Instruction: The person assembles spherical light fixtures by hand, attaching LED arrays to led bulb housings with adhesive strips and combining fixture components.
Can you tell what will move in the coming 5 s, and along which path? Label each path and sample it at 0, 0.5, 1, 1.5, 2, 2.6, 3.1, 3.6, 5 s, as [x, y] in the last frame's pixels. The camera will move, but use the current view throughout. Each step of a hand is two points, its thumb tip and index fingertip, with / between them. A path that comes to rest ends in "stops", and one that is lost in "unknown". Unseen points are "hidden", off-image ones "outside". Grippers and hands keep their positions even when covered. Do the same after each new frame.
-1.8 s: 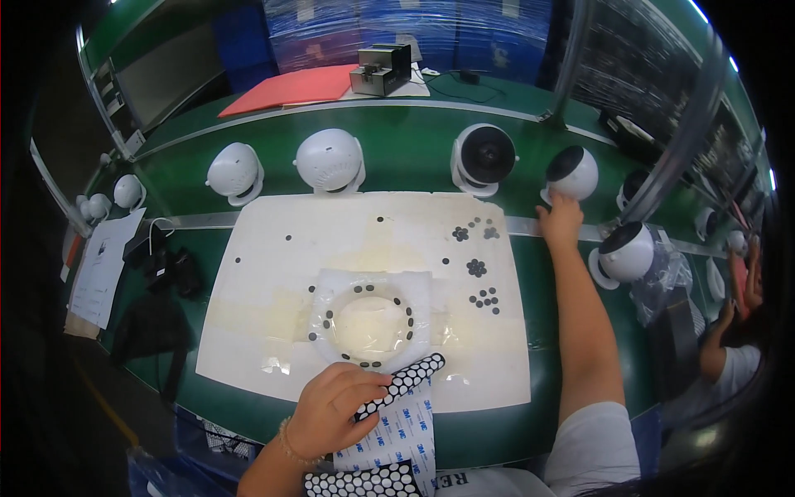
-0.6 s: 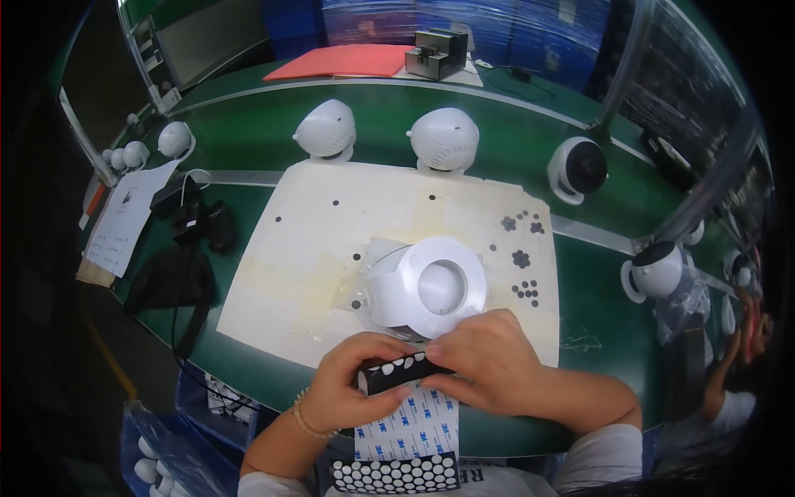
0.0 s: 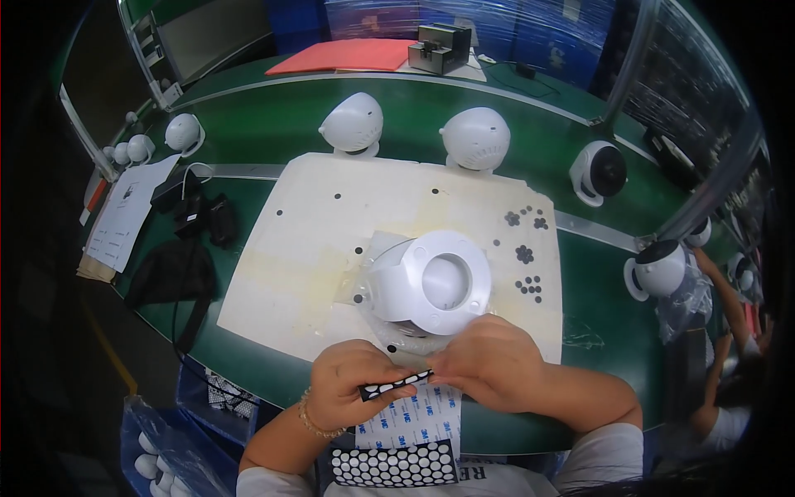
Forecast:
white spherical fixture with ring base: [430, 283] [430, 283] [430, 283] [430, 283] [430, 283] [404, 299] [395, 301] [388, 297] [370, 288]
black adhesive pad sheet with white dots: [397, 383] [374, 362] [362, 351] [345, 363] [342, 356] [324, 345] [302, 332] [286, 325] [226, 310]
small round black rubber pad: hidden hidden hidden hidden hidden [342, 244] [316, 236] [271, 220] hidden
small round black rubber pad: hidden hidden hidden hidden hidden [333, 198] [313, 192] [267, 193] [199, 225]
small round black rubber pad: hidden hidden hidden [399, 334] [385, 260] [372, 182] [353, 166] hidden hidden
left hand: [413, 392]/[409, 374] [377, 371]/[365, 364] [346, 364]/[334, 359] [346, 379]/[341, 368] [332, 375]/[323, 363] [309, 357]/[300, 345] [285, 342]/[279, 331] [271, 339]/[265, 323] [221, 323]/[214, 308]
right hand: [436, 383]/[439, 366] [425, 369]/[422, 355] [403, 394]/[387, 389] [359, 381]/[345, 345] [356, 401]/[313, 366] [356, 244]/[347, 189] [328, 240]/[325, 170] [293, 234]/[253, 201] [231, 253]/[204, 232]

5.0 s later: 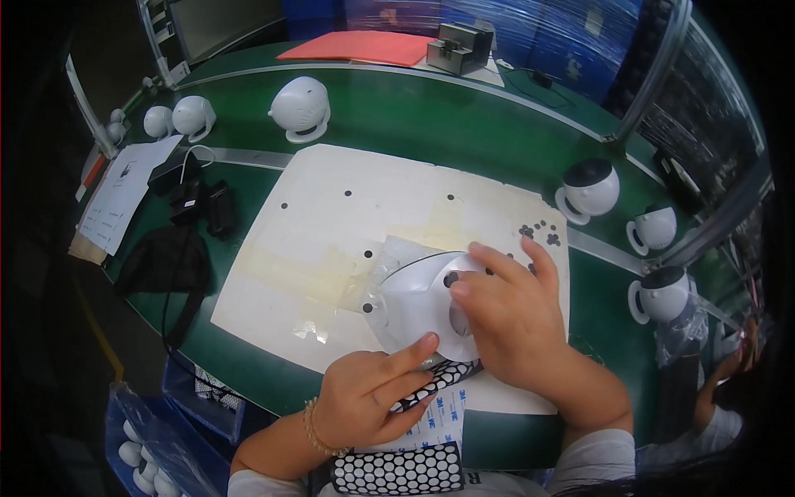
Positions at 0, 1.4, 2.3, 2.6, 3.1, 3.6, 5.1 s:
white spherical fixture with ring base: [431, 304] [380, 287] [325, 286] [315, 285] [308, 280] [317, 271] [324, 279]
white spherical fixture with ring base: [589, 189] [589, 189] [589, 189] [630, 204] [592, 221] [575, 246] [575, 246]
black adhesive pad sheet with white dots: [437, 380] [359, 367] [327, 355] [316, 354] [295, 348] [276, 358] [312, 351]
small round black rubber pad: [451, 280] [256, 252] stops
small round black rubber pad: hidden [365, 332] [282, 320] stops
left hand: [422, 395]/[421, 381] [352, 379]/[345, 367] [286, 367]/[294, 353] [269, 357]/[278, 342] [264, 359]/[263, 338] [273, 359]/[270, 349] [274, 353]/[265, 351]
right hand: [468, 313]/[455, 289] [362, 383]/[357, 370] [352, 278]/[377, 195] [572, 197]/[594, 201] [547, 259]/[566, 244] [297, 370]/[284, 348] [357, 311]/[358, 302]

